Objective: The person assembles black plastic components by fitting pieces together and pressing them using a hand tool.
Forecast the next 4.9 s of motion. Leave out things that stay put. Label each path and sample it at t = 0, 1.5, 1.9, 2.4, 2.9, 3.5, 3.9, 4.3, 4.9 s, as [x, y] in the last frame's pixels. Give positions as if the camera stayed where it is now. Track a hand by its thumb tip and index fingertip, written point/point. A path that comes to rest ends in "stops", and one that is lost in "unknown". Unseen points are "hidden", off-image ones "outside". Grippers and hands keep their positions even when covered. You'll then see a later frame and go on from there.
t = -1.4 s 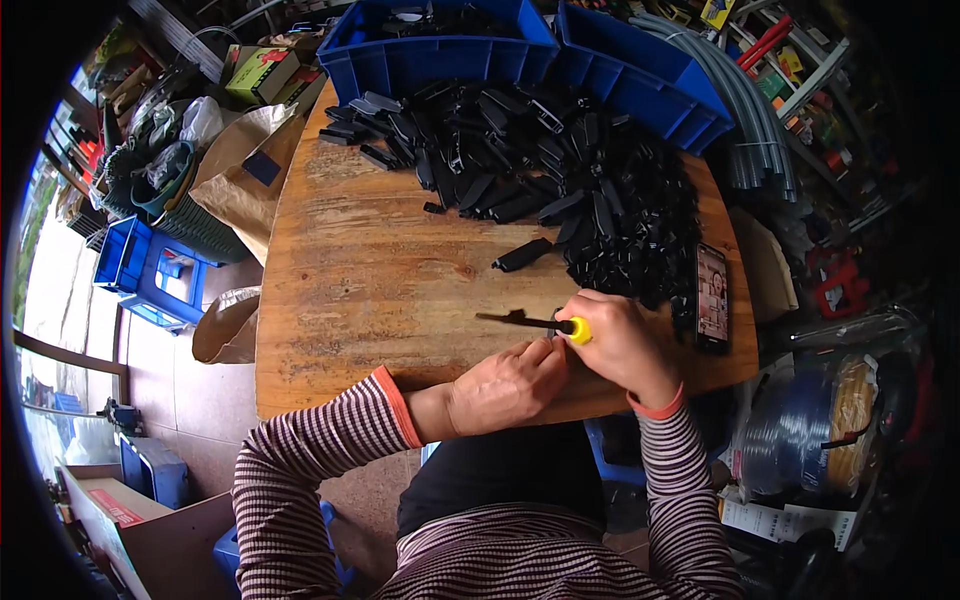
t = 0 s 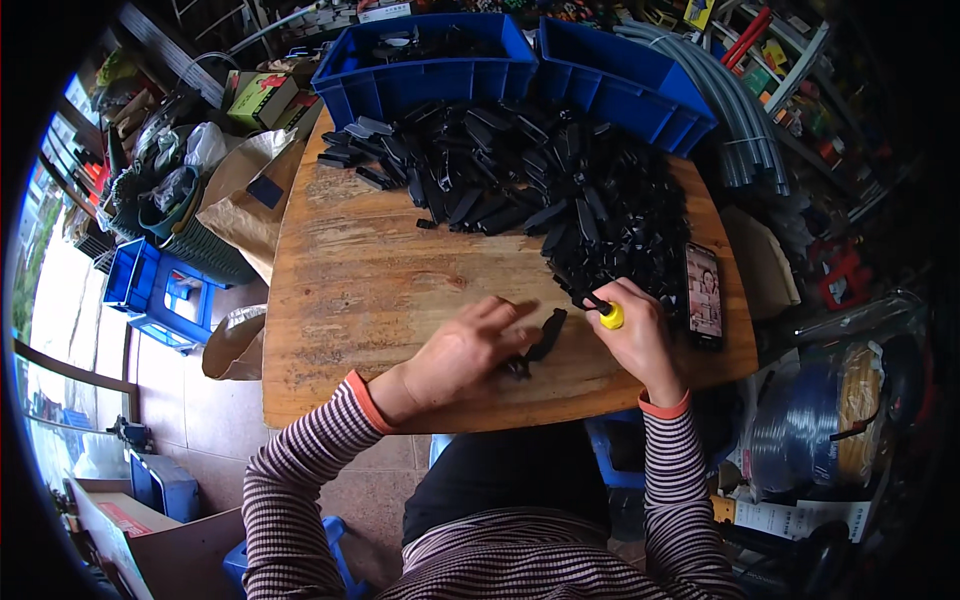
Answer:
yellow-handled screwdriver: [607, 313] [597, 303] [601, 302] [612, 314] [583, 321] [605, 317] [558, 316] [595, 269] [597, 342]
black plastic housing: [546, 336] [526, 357] hidden hidden hidden hidden hidden hidden hidden
black plastic housing: hidden hidden hidden [514, 313] [531, 317] [552, 324] [552, 332] [555, 329] [495, 268]
left hand: [508, 359]/[525, 328] [517, 346]/[543, 323] [491, 234]/[497, 216] [481, 331]/[482, 301] [505, 369]/[540, 347] [533, 378]/[559, 354] [533, 387]/[555, 362] [531, 393]/[556, 368] [464, 265]/[491, 242]
right hand: [591, 315]/[596, 300] [581, 295]/[591, 285] [585, 310]/[596, 302] [591, 323]/[599, 308] [587, 323]/[587, 311] [587, 314]/[597, 303] [557, 319]/[566, 309] [590, 247]/[600, 255] [587, 340]/[587, 326]

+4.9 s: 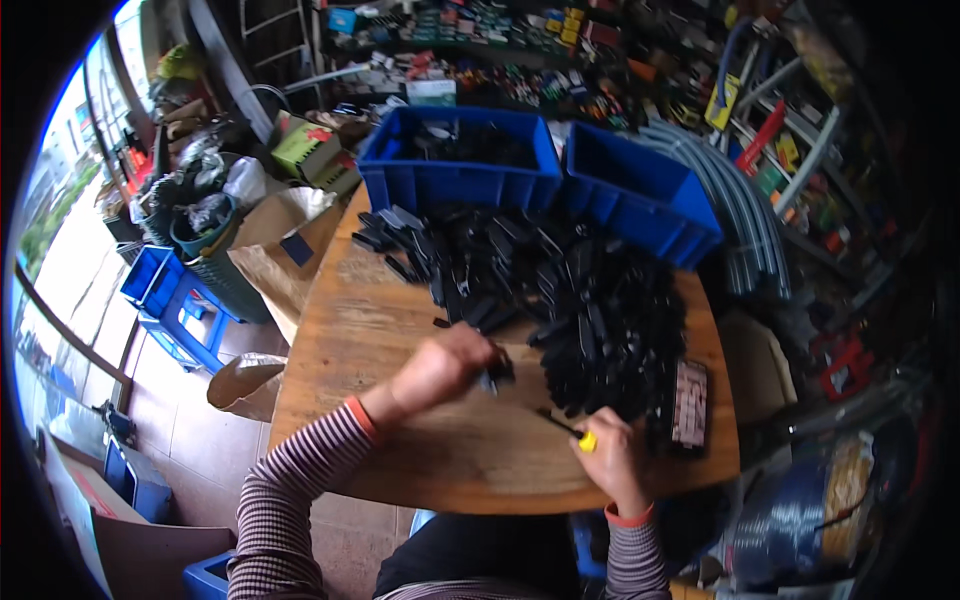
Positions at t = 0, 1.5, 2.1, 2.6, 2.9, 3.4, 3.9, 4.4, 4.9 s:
yellow-handled screwdriver: [585, 439] [678, 408] [552, 429] [613, 383] [614, 386] [576, 426] [606, 414] [584, 419] [565, 422]
black plastic housing: hidden [528, 415] [530, 423] [533, 427] [533, 428] [490, 381] [519, 410] [539, 423] [542, 424]
left hand: [472, 359]/[499, 342] [520, 456]/[542, 435] [502, 477]/[527, 456] [502, 485]/[525, 464] [504, 483]/[530, 464] [475, 388]/[500, 377] [501, 447]/[529, 434] [512, 472]/[541, 452] [514, 470]/[541, 448]
right hand: [576, 437]/[578, 425] [656, 407]/[661, 406] [541, 427]/[544, 417] [546, 384]/[559, 382] [562, 383]/[576, 380] [551, 424]/[561, 416] [572, 415]/[583, 413] [560, 414]/[573, 406] [556, 420]/[555, 407]

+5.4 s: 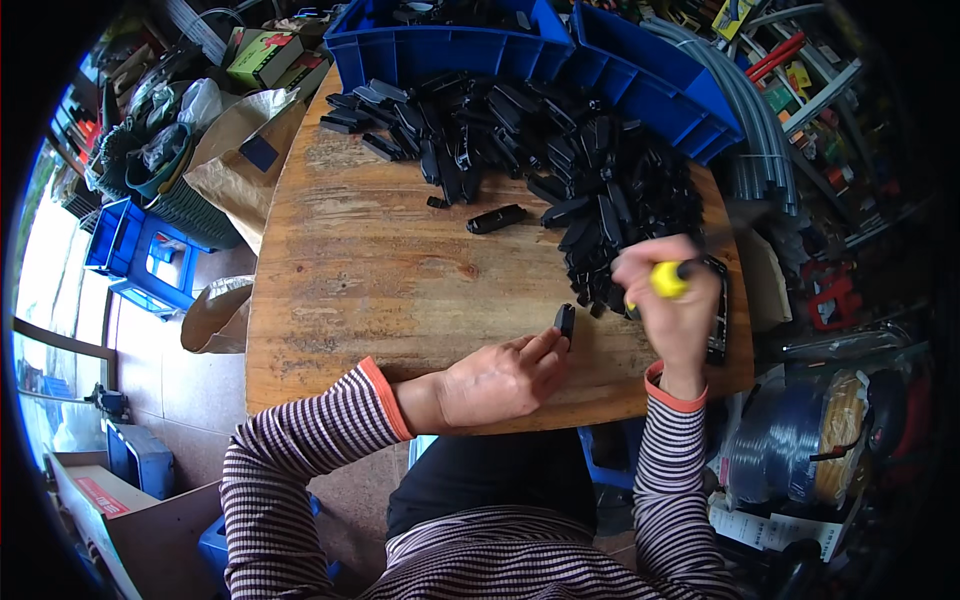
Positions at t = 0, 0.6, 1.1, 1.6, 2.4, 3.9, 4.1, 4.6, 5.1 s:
yellow-handled screwdriver: [670, 277] [611, 310] [639, 321] [599, 330] [631, 273] [601, 304] [624, 297] [608, 321] [593, 317]
black plastic housing: [564, 322] [547, 311] hidden hidden hidden hidden hidden hidden hidden
black plastic housing: [497, 219] [497, 219] [533, 342] [555, 328] [559, 325] [508, 318] [515, 313] [527, 355] [556, 390]
black plastic housing: hidden hidden hidden hidden hidden [543, 328] [551, 324] [559, 322] [565, 321]
left hand: [528, 384]/[560, 358] [518, 314]/[552, 295] [506, 319]/[531, 306] [535, 394]/[561, 369] [541, 388]/[565, 365] [512, 333]/[497, 305] [514, 329]/[501, 304] [527, 374]/[534, 340] [527, 391]/[567, 356]
right hand: [588, 278]/[601, 273] [593, 309]/[608, 298] [612, 317]/[623, 311] [581, 323]/[587, 313] [586, 262]/[595, 264] [590, 308]/[605, 296] [605, 301]/[619, 291] [590, 313]/[600, 301] [581, 318]/[587, 303]

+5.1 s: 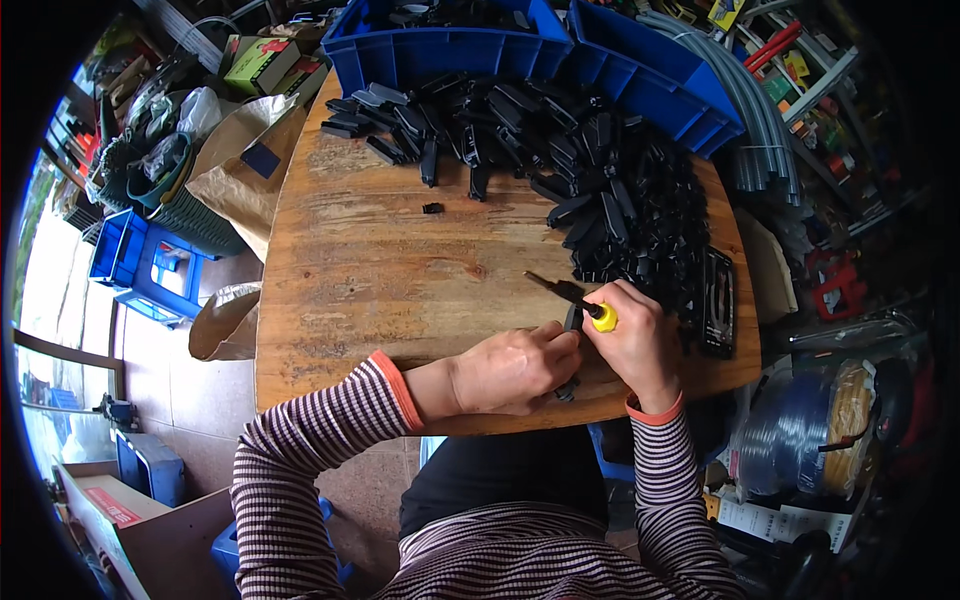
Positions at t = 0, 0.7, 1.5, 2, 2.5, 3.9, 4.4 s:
yellow-handled screwdriver: [600, 315] [619, 265] [574, 308] [608, 300] [644, 329] [618, 279] [582, 291]
black plastic housing: [573, 319] [577, 320] outside hidden hidden hidden hidden
black plastic housing: [478, 181] [478, 181] [478, 181] [488, 182] [572, 360] hidden hidden
black plastic housing: hidden hidden hidden hidden [468, 189] [468, 189] [491, 196]
left hand: [537, 390]/[575, 354] [543, 395]/[575, 364] outside [471, 185]/[469, 162] [547, 340]/[580, 337] [547, 357]/[573, 337] [476, 218]/[481, 184]
right hand: [588, 316]/[594, 301] [597, 256]/[608, 258] [570, 312]/[578, 295] [598, 302]/[605, 287] [623, 320]/[630, 310] [585, 280]/[598, 272] [568, 300]/[582, 284]

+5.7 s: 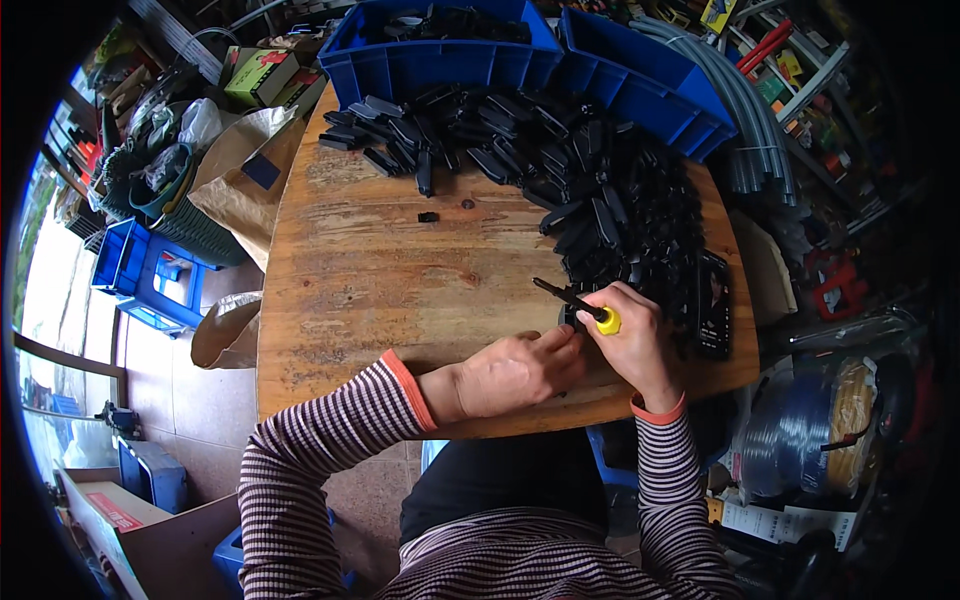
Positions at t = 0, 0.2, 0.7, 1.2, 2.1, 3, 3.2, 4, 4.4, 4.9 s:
yellow-handled screwdriver: [605, 319] [593, 321] [614, 271] [630, 328] [642, 334] [589, 316] [594, 315] [635, 272] [580, 302] [574, 319]
black plastic housing: [567, 318] [567, 322] [577, 321] [490, 214] hidden hidden hidden hidden hidden hidden
black plastic housing: hidden hidden hidden hidden [537, 298] [569, 321] [570, 319] [566, 308] [422, 203] hidden
heap of black plastic parts: [525, 150] [525, 150] [525, 150] [525, 150] [525, 150] [525, 150] [525, 150] [525, 150] [525, 150] [568, 166]
left hand: [546, 373]/[574, 357] [546, 375]/[571, 359] [547, 381]/[570, 367] [499, 228]/[497, 204] [518, 344]/[536, 313] [546, 378]/[567, 350] [546, 380]/[567, 352] [546, 369]/[576, 348] [422, 170]/[423, 161] [632, 126]/[632, 105]
right hand: [585, 315]/[589, 302] [580, 318]/[582, 303] [574, 261]/[582, 263] [615, 330]/[624, 315] [612, 323]/[632, 319] [585, 312]/[581, 301] [587, 311]/[583, 299] [607, 265]/[616, 262] [580, 302]/[584, 289] [567, 307]/[573, 292]

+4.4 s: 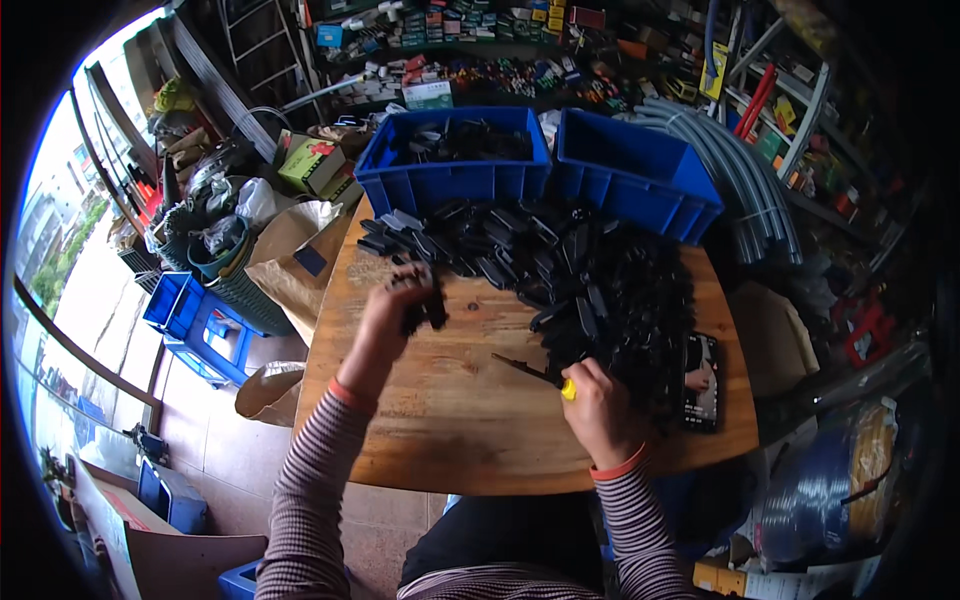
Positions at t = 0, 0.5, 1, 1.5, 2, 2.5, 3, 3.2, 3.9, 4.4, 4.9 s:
yellow-handled screwdriver: [567, 387] [557, 401] [561, 398] [596, 385] [586, 451] [583, 454] [601, 455] [628, 455] [574, 411] [582, 402] [559, 424]
black plastic housing: hidden hidden hidden hidden [477, 362] [477, 362] [478, 368] [512, 400] [538, 406] [546, 410] [549, 417]
heap of black plastic parts: [537, 258] [567, 265] [538, 274] [511, 286] [529, 287] stops
left hand: [431, 278]/[433, 270] [617, 222]/[618, 201] [512, 263]/[525, 242] [445, 253]/[456, 235] [423, 341]/[438, 337] [510, 417]/[531, 406] [460, 381]/[487, 374] [504, 412]/[521, 393] [519, 459]/[550, 435] [523, 465]/[552, 438] [525, 477]/[547, 451]
right hand: [568, 387]/[570, 376] [553, 391]/[555, 378] [551, 390]/[556, 375] [578, 363]/[587, 352] [588, 438]/[586, 434] [592, 442]/[587, 434] [606, 442]/[604, 429] [616, 447]/[620, 433] [562, 411]/[569, 400] [558, 406]/[570, 393] [560, 416]/[554, 403]

